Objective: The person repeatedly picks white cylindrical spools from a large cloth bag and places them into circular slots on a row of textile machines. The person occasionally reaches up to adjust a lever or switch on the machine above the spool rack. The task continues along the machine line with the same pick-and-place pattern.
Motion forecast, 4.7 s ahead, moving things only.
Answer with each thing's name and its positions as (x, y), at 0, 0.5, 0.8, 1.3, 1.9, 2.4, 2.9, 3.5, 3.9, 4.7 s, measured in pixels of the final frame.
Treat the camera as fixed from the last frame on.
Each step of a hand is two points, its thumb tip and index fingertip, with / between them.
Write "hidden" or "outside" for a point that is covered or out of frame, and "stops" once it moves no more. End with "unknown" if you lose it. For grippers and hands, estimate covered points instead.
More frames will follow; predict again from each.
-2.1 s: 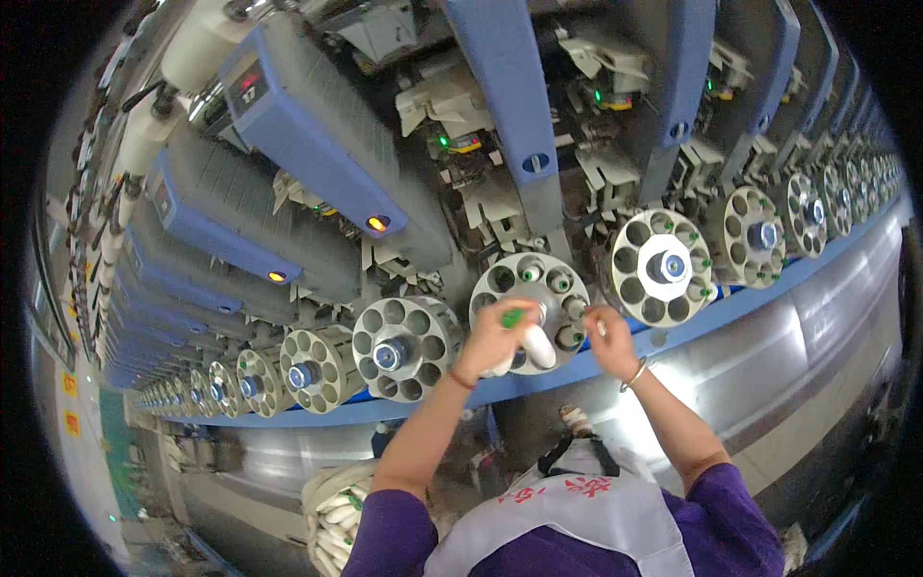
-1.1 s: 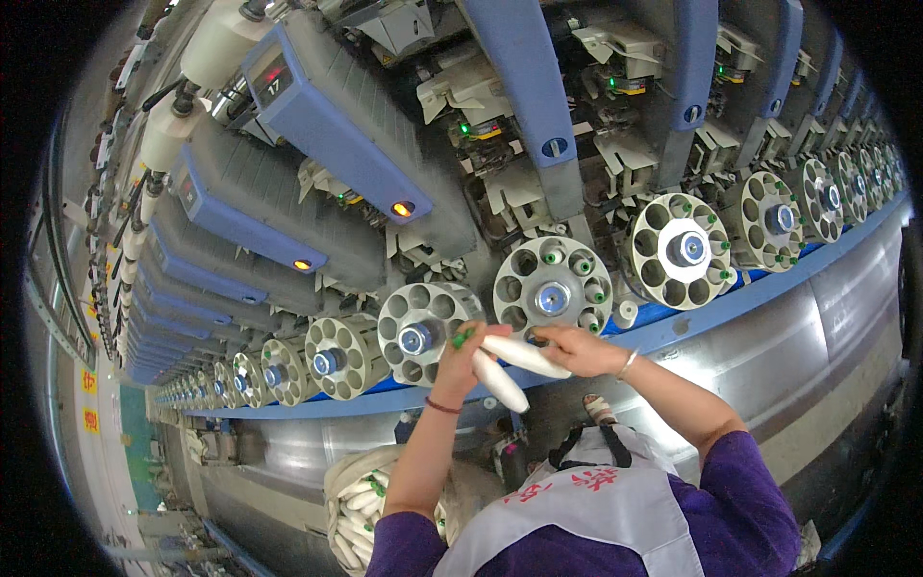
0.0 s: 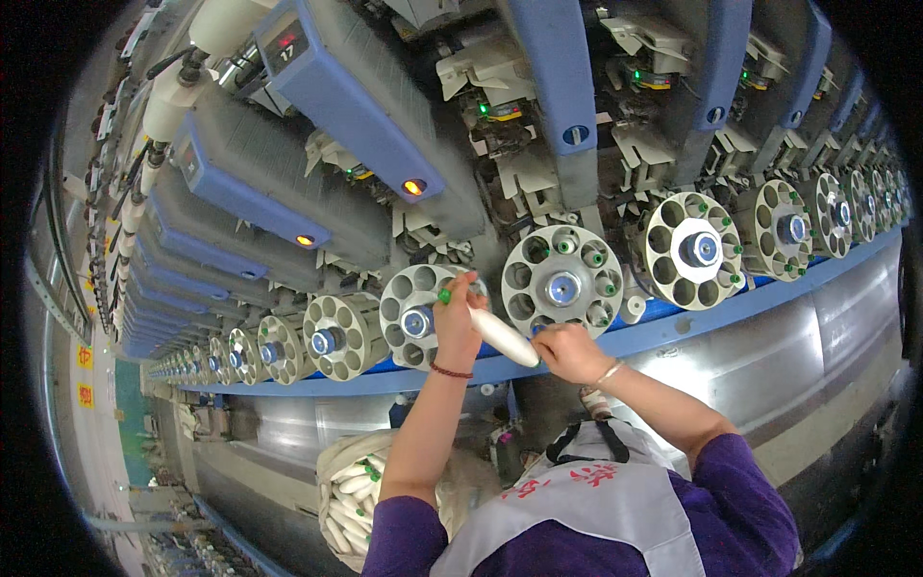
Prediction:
bunch of white yarn spools: (499, 335) (545, 330) (545, 330) hidden hidden hidden hidden hidden hidden hidden
bunch of white yarn spools: hidden hidden hidden hidden (357, 478) (324, 525) (306, 471) (312, 431) (310, 433) (361, 399)
left hand: (459, 276)/(472, 276) (553, 260)/(592, 286) (528, 296)/(521, 279) (389, 518)/(383, 514) (380, 482)/(377, 468) (297, 511)/(298, 502) (267, 462)/(268, 451) (271, 415)/(280, 407) (280, 420)/(285, 411) (343, 374)/(346, 368)
right hand: (539, 347)/(539, 343) (561, 238)/(550, 246) (572, 274)/(574, 271) (405, 425)/(391, 417) (431, 515)/(428, 511) (362, 525)/(350, 507) (342, 452)/(334, 437) (337, 373)/(342, 385) (325, 375)/(332, 390) (369, 361)/(372, 371)

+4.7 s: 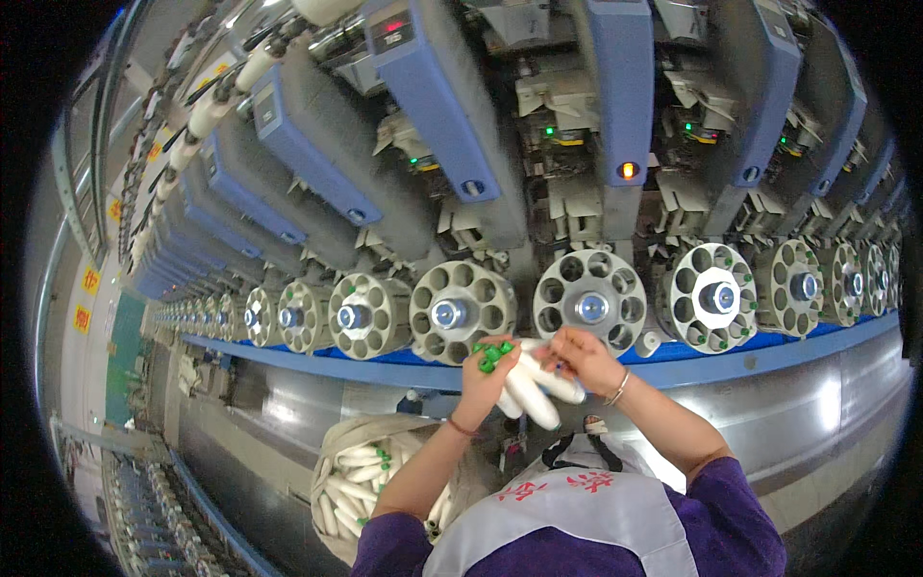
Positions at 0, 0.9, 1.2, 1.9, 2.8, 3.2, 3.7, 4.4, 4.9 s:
bunch of white yarn spools: (531, 384) (582, 331) (576, 338) (594, 348) hidden hidden hidden hidden hidden
white yarn spool with green tip: hidden hidden hidden hidden (399, 429) (495, 371) (524, 336) (569, 256) (604, 262)
left hand: (514, 352)/(513, 345) (592, 297)/(593, 300) (574, 296)/(578, 279) (596, 368)/(584, 349) (350, 418)/(349, 409) (445, 327)/(451, 329) (483, 313)/(497, 317) (546, 224)/(562, 247) (577, 216)/(595, 236)
right hand: (555, 340)/(553, 352) (604, 320)/(603, 315) (626, 307)/(614, 305) (620, 336)/(617, 335) (631, 280)/(641, 300) (631, 327)/(640, 343) (573, 352)/(568, 333) (587, 275)/(582, 259) (598, 270)/(598, 269)

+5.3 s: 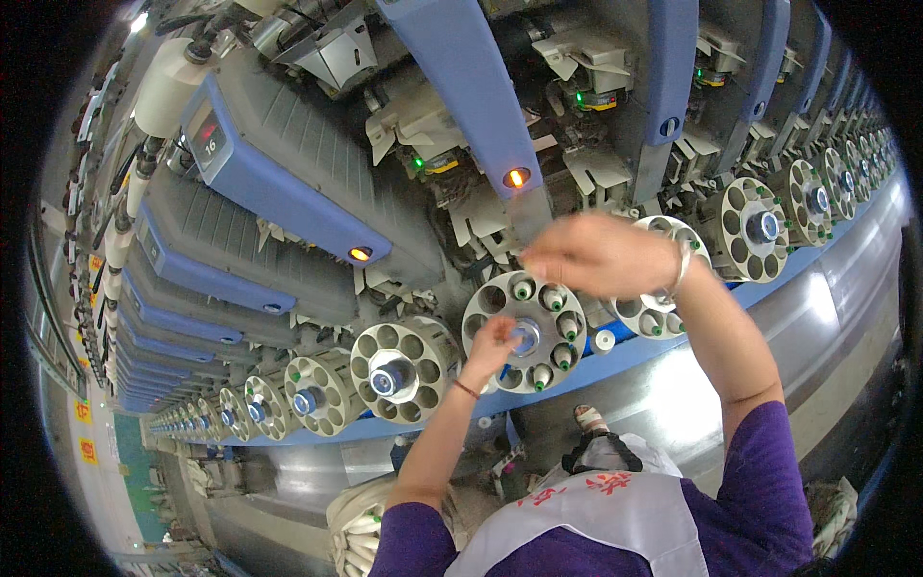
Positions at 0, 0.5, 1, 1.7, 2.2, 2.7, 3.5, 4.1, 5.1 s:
bunch of white yarn spools: hidden hidden hidden outside outside outside (374, 497) (361, 495) (456, 365)
left hand: (514, 326)/(513, 320) (503, 329)/(507, 323) (450, 528)/(439, 520) outside (427, 576)/outside (386, 563)/(389, 556) (333, 499)/(337, 483) (371, 506)/(357, 496) (443, 333)/(449, 331)
right hand: (542, 273)/(540, 262) (574, 241)/(577, 249) (545, 165)/(554, 171) (380, 520)/(378, 510) (479, 555)/(478, 548) (445, 547)/(426, 525) (422, 437)/(424, 438) (373, 459)/(375, 464) (529, 281)/(529, 284)

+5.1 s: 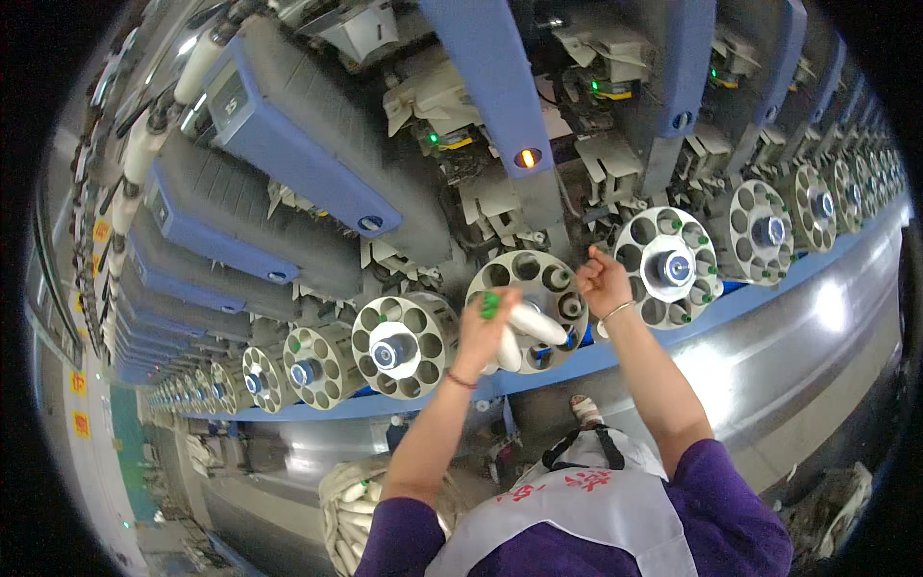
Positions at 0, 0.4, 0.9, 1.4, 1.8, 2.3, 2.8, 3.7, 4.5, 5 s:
large beige cloth bag of spools: (369, 516) (369, 516) (369, 516) (369, 516) (369, 516) (369, 516) (369, 516) (369, 516) (369, 516) (371, 539)
bunch of white yarn spools: (522, 329) (495, 359) (514, 367) (531, 342) hidden hidden hidden hidden hidden hidden
white yarn spool with green tip: hidden hidden hidden hidden (379, 496) (373, 476) (434, 410) (518, 270) hidden hidden
left hand: (513, 293)/(515, 294) (451, 314)/(460, 320) (499, 328)/(502, 308) (532, 322)/(527, 304) (377, 491)/(366, 490) (313, 483)/(328, 484) (359, 386)/(367, 393) (509, 239)/(523, 239) (426, 495)/(424, 490) (335, 527)/(333, 527)
right hand: (595, 249)/(595, 252) (551, 351)/(545, 341) (572, 302)/(565, 311) (538, 325)/(534, 318) (586, 304)/(584, 307) (506, 355)/(506, 349) (517, 362)/(518, 367) (517, 254)/(512, 260) (551, 145)/(552, 157) (385, 469)/(390, 453)

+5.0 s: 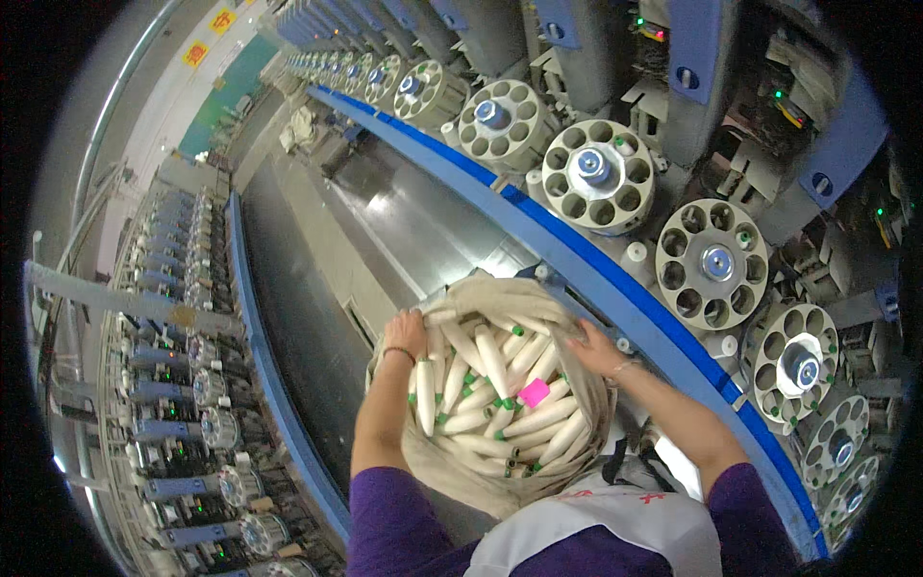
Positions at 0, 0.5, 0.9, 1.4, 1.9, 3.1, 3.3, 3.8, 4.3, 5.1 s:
large beige cloth bag of spools: (490, 397) (505, 405) (434, 307) stops
bunch of white yarn spools: hidden hidden (485, 444) (412, 411) (489, 304) (510, 250) (526, 254) (532, 258) (542, 257) (557, 279)
left hand: (419, 322)/(414, 319) (419, 324)/(414, 320) (485, 418)/(479, 404) (421, 366)/(415, 366) (535, 325)/(534, 315) (457, 195)/(479, 197) (475, 192)/(499, 196) (489, 197)/(512, 203) (502, 197)/(525, 207) (540, 223)/(550, 227)
right hand: (569, 336)/(578, 321) (640, 329)/(646, 332) (560, 384)/(553, 376) (581, 392)/(564, 379) (585, 350)/(571, 357) (634, 272)/(617, 267) (586, 299)/(563, 302) (607, 266)/(606, 277) (612, 264)/(616, 234) (601, 291)/(602, 292)

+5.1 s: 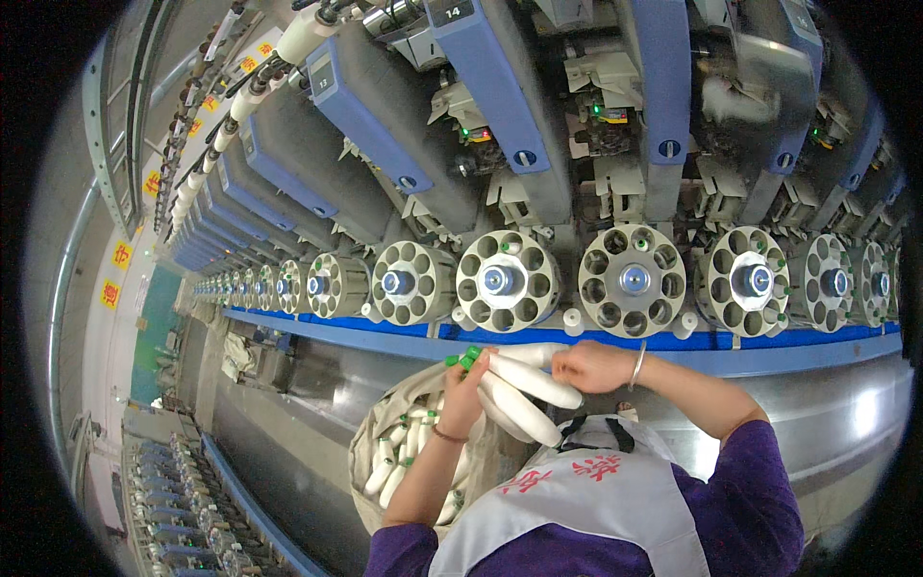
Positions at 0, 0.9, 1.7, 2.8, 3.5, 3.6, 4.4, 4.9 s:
bunch of white yarn spools: (522, 387) (640, 289) (616, 314) (612, 307) (609, 313) (609, 313) hidden hidden
bunch of white yarn spools: hidden hidden hidden hidden hidden hidden (410, 498) (394, 483)
left hand: (483, 356)/(492, 353) (650, 251)/(644, 246) (608, 249)/(612, 241) (601, 272)/(603, 270) (629, 248)/(636, 251) (620, 279)/(620, 266) (385, 506)/(406, 511) (366, 471)/(374, 472)
right hand: (558, 373)/(560, 373) (699, 244)/(695, 246) (683, 278)/(676, 279) (625, 319)/(621, 303) (692, 197)/(694, 199) (665, 233)/(667, 234) (444, 451)/(431, 451) (447, 452)/(440, 437)

